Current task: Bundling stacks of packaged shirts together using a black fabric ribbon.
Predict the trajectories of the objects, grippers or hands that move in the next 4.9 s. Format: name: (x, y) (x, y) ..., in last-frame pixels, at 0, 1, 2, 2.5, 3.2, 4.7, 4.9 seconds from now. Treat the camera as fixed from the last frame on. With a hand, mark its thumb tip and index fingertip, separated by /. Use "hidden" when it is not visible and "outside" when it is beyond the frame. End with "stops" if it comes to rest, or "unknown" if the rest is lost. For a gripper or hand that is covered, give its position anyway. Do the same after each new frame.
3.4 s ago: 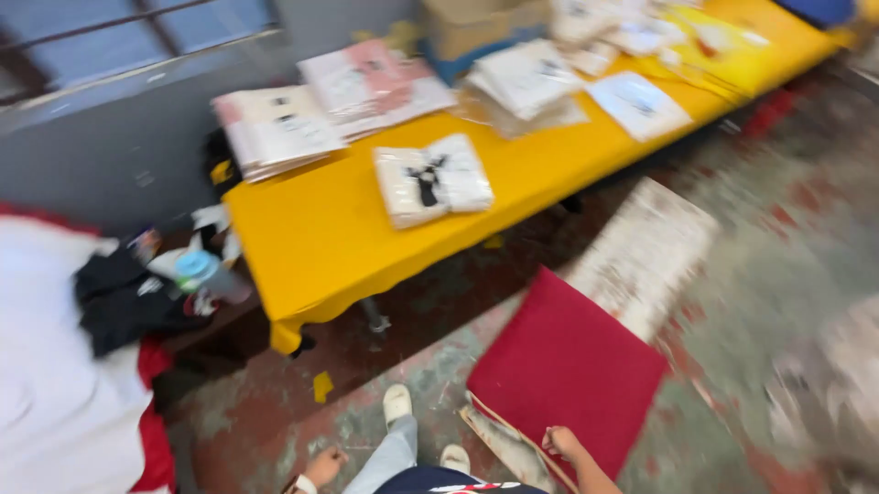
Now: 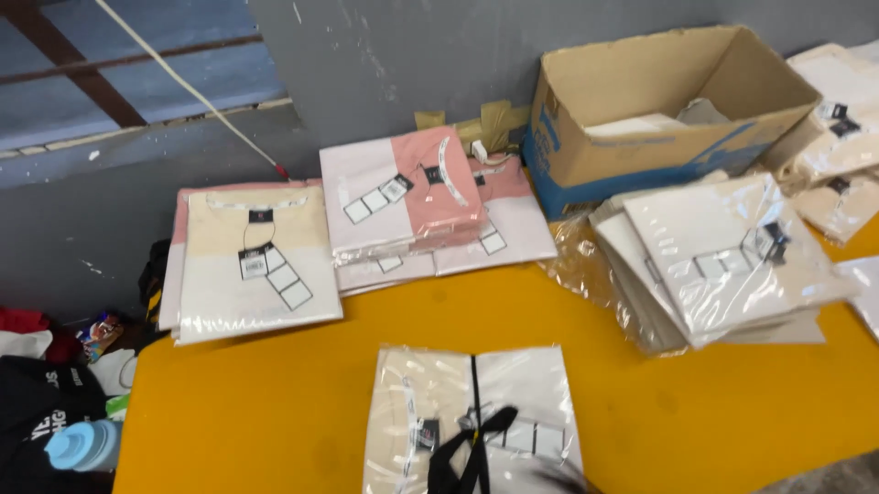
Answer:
tied bundle of packaged shirts: (474, 432) (487, 406) (394, 394) (406, 389) (435, 361) outside outside
left hand: (507, 489)/(498, 485) (474, 488)/(489, 466) (391, 396)/(391, 342) (393, 391)/(391, 341) (338, 444)/(333, 377) outside outside

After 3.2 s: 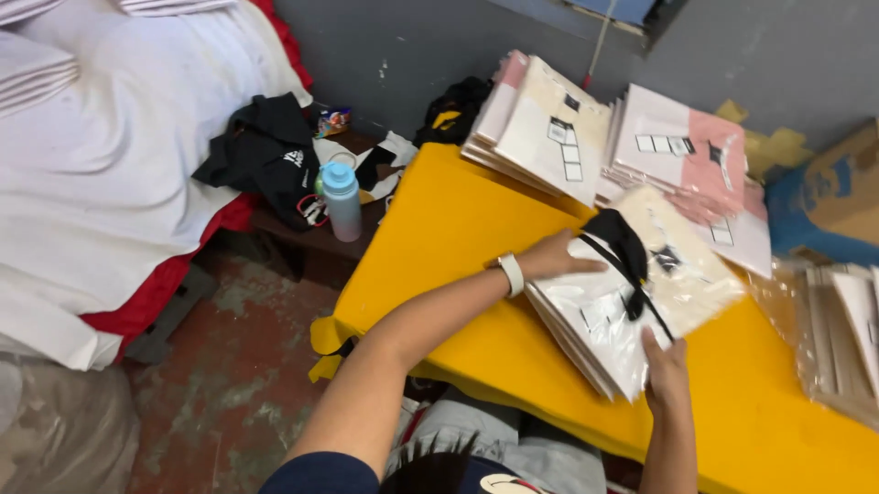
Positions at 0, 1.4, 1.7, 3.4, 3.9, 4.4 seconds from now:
tied bundle of packaged shirts: (635, 285) (121, 163) outside hidden hidden hidden
black fabric ribbon: hidden hidden hidden (479, 82) outside (748, 55)
left hand: (618, 268)/(587, 237) (128, 215)/(140, 209) outside (477, 49)/(477, 45) outside outside
right hand: (651, 329)/(667, 330) (442, 336)/(440, 303) (437, 331)/(436, 297) unknown

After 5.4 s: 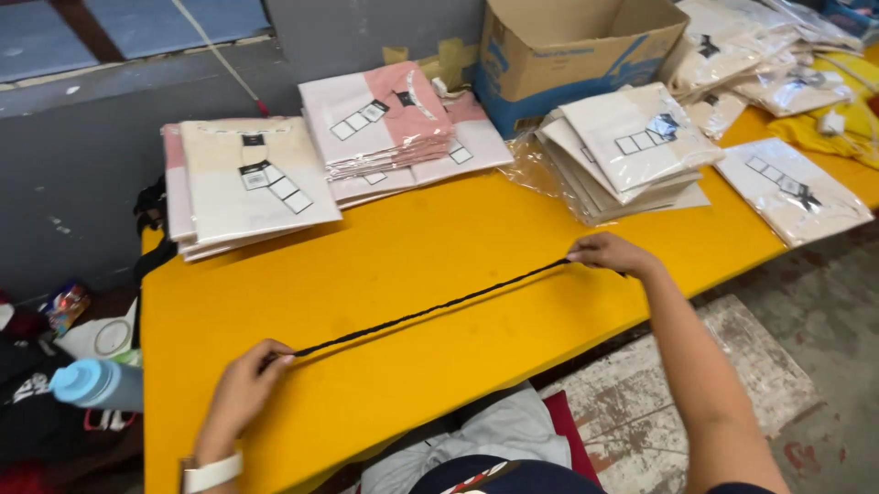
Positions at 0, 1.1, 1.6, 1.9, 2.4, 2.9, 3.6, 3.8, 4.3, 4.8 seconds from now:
black fabric ribbon: (433, 310) (258, 402) stops
packaged cream and white shirt: hidden hidden hidden hidden outside (579, 295) (400, 396) stops
packaged cream and white shirt: hidden hidden hidden hidden (809, 6) (447, 188) (309, 311) (312, 310) (338, 330) (367, 340)
packaged cream and white shirt: hidden (721, 39) (721, 20) (721, 21) outside (553, 173) (478, 283) (565, 317) (488, 115) (431, 124)
left hand: (287, 357)/(289, 355) (519, 246)/(525, 228) unknown
right hand: (568, 258)/(566, 264) (708, 67)/(722, 92) (698, 35)/(696, 71) (717, 55)/(746, 58) (859, 16)/(866, 5) (635, 209)/(629, 179) (545, 266)/(538, 231) (640, 275)/(623, 245) (568, 140)/(540, 115) (472, 150)/(461, 143)

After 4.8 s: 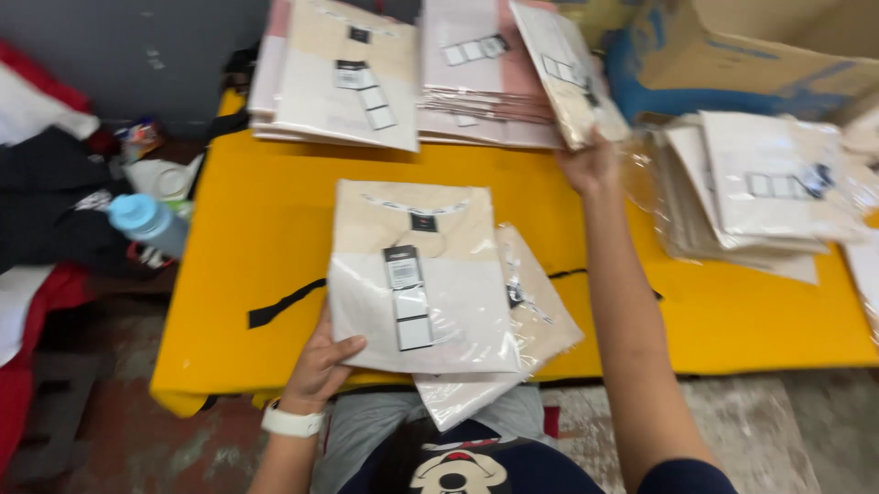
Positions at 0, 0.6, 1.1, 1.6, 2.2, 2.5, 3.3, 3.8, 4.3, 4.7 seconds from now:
packaged cream and white shirt: (529, 322) (529, 322) (529, 322) (529, 322) (529, 322) (529, 322) (491, 324) (452, 285) stops
packaged cream and white shirt: (419, 277) (450, 305) (464, 308) (471, 291) (491, 258) (494, 253) (749, 248) (760, 243) (671, 232) (649, 227)
packaged cream and white shirt: (566, 75) (604, 114) stops
left hand: (364, 341)/(350, 283) (388, 373)/(376, 294) (413, 341)/(416, 308) (425, 324)/(421, 292) (398, 321)/(387, 292) (386, 320)/(379, 306) (430, 285)/(416, 259) (414, 342)/(390, 317) (410, 349)/(386, 320) (408, 346)/(385, 324)
right hand: (589, 121)/(580, 110) (566, 283)/(531, 264) (558, 308)/(549, 261) (542, 294)/(560, 237) (556, 267)/(582, 224) (558, 263)/(582, 220) (777, 306)/(833, 281) (787, 306)/(838, 276) (717, 280)/(764, 248) (689, 269)/(729, 238)

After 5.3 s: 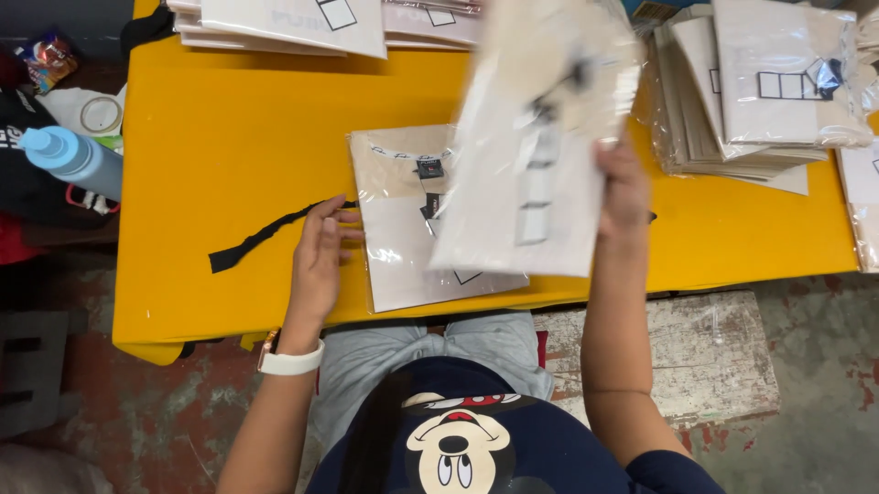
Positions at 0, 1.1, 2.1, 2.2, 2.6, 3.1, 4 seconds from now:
packaged cream and white shirt: (536, 137) (442, 218) (442, 218) (442, 218) (442, 218) (442, 218) hidden
packaged cream and white shirt: outside outside outside outside outside (514, 237) (442, 215)
left hand: (326, 216)/(343, 199) (435, 187)/(421, 143) (436, 205)/(427, 155) (438, 206)/(427, 156) (428, 173)/(407, 110) (378, 245)/(383, 179) (361, 207)/(338, 179)
right hand: (593, 140)/(599, 104) (445, 176)/(446, 134) (437, 193)/(439, 151) (490, 150)/(493, 110) (573, 2)/(562, 0) (541, 109)/(540, 85) (546, 163)/(557, 145)

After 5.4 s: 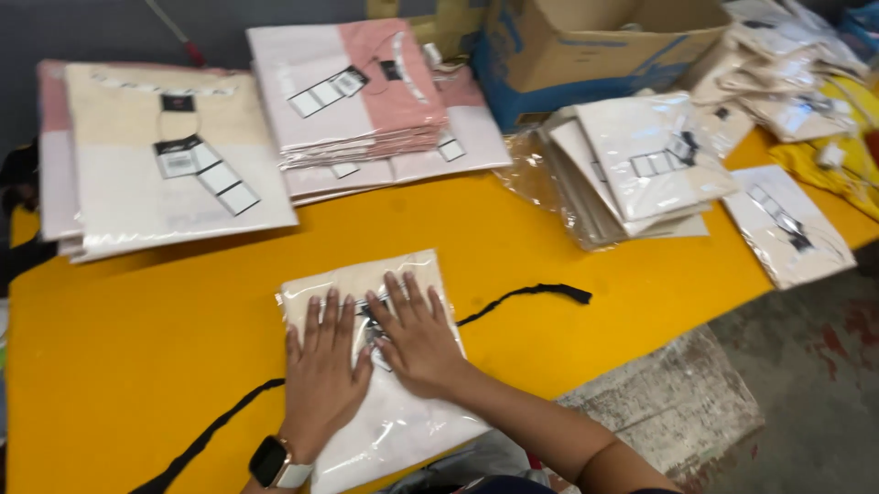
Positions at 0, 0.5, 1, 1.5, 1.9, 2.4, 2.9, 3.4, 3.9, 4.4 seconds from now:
packaged cream and white shirt: (787, 225) (787, 225) (791, 217) outside (605, 8) (516, 88) (394, 317) (355, 455) outside outside
packaged cream and white shirt: hidden hidden hidden hidden hidden hidden (669, 143) (512, 261) (379, 373) (375, 375)
left hand: (370, 346)/(350, 296) (354, 338)/(330, 285) (409, 266)/(414, 254) (748, 74)/(765, 66) (523, 76)/(497, 26) (417, 170)/(385, 124) (313, 343)/(276, 279) (321, 413)/(284, 367) (294, 413)/(279, 374) (289, 417)/(268, 366)
right hand: (375, 339)/(369, 292) (579, 218)/(562, 193) (795, 254)/(826, 282) outside (683, 88)/(686, 78) unknown

